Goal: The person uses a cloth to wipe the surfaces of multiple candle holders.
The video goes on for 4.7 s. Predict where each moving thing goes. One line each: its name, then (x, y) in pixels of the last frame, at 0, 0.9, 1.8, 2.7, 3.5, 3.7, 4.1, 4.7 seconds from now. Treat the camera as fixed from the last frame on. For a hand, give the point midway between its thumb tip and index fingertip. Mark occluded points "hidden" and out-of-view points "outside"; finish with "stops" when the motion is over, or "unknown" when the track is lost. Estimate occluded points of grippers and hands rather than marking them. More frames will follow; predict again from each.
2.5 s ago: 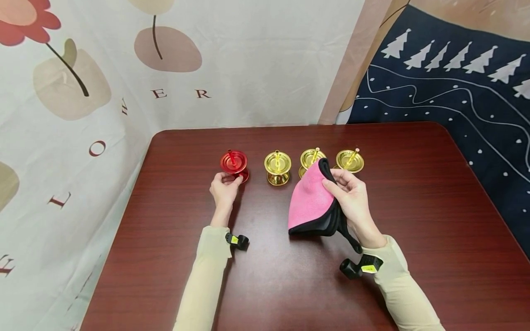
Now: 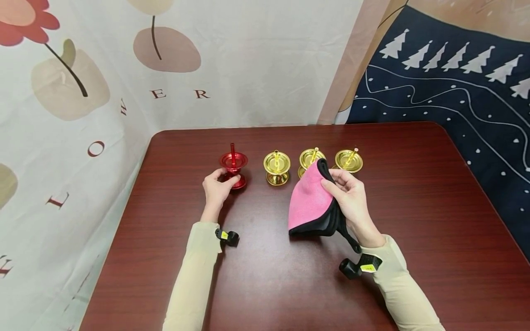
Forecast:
red metal candle holder: (234, 168) (242, 172) (261, 179) (291, 182) (295, 184) (295, 184) (298, 186) (299, 185)
pink cloth with black edging: (315, 202) (313, 202) (305, 193) (315, 185) (312, 186) stops
left hand: (226, 174) (233, 178) (252, 185) (279, 190) (284, 191) stops
right hand: (316, 178) (316, 176) (318, 178) (322, 175) (310, 175) (309, 175) (305, 178) (310, 175)

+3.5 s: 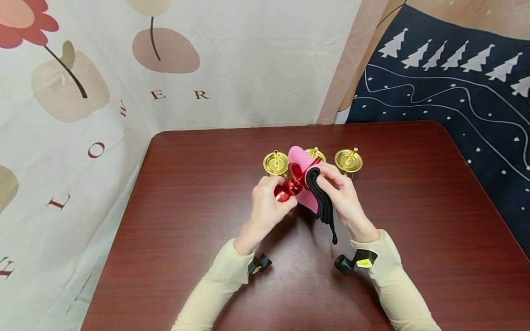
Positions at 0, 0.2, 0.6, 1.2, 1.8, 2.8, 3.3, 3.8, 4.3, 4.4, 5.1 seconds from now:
pink cloth with black edging: (311, 186) (312, 186) (310, 186) (311, 188) (311, 187) (311, 188) (318, 179) (309, 187) (312, 188) (315, 191) (318, 197)
right hand: (309, 175) (308, 175) (305, 178) (310, 175) (309, 177) (310, 177) (328, 169) (306, 179) (316, 176) (322, 172) (308, 179)

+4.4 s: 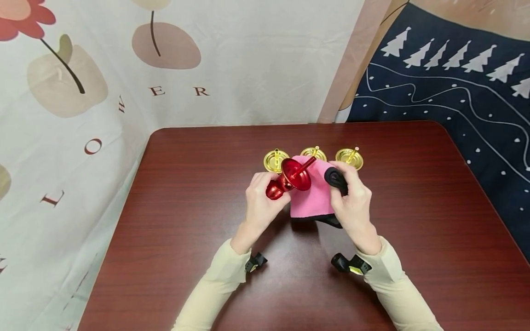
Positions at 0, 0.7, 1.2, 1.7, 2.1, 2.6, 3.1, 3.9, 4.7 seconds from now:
pink cloth with black edging: (316, 190) (319, 197) (314, 197) (321, 195) (320, 198) (317, 204) (318, 200) (321, 204) (317, 200)
right hand: (324, 172) (310, 178) (309, 181) (317, 173) (310, 184) (305, 187) (309, 187) stops

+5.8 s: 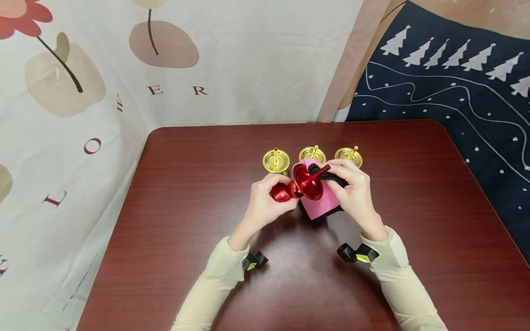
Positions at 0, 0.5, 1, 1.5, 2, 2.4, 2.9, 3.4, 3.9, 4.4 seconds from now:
red metal candle holder: (299, 186) (287, 174) (289, 169) (297, 167) (303, 165) (305, 163) (298, 159) (297, 158) (303, 160) (299, 157)
pink cloth with black edging: (321, 193) (317, 206) (302, 205) (306, 201) (309, 200) (309, 199) (310, 196) (311, 194) (308, 200) (306, 208)
left hand: (286, 192) (277, 180) (280, 176) (286, 180) (291, 182) (287, 180) (280, 176) (280, 175) (283, 177) (278, 173)
right hand: (316, 173) (316, 186) (303, 182) (308, 179) (314, 178) (314, 177) (308, 179) (302, 180) (300, 172) (299, 181)

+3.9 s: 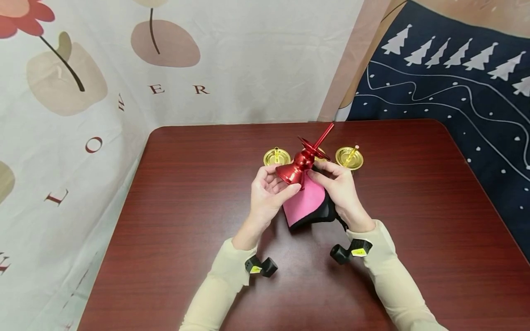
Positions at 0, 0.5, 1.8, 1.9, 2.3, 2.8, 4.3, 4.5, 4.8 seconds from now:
red metal candle holder: (304, 159) (300, 156) (296, 160) (295, 160) (293, 158) (292, 160) (233, 165) stops
pink cloth with black edging: (308, 200) (307, 207) (308, 199) (307, 199) (305, 202) (301, 200) (350, 204) (363, 210) hidden
left hand: (284, 176) (279, 172) (276, 174) (275, 174) (275, 175) (275, 172) (230, 168) stops
right hand: (301, 171) (300, 180) (295, 179) (295, 180) (298, 178) (303, 175) (365, 183) (378, 190) unknown

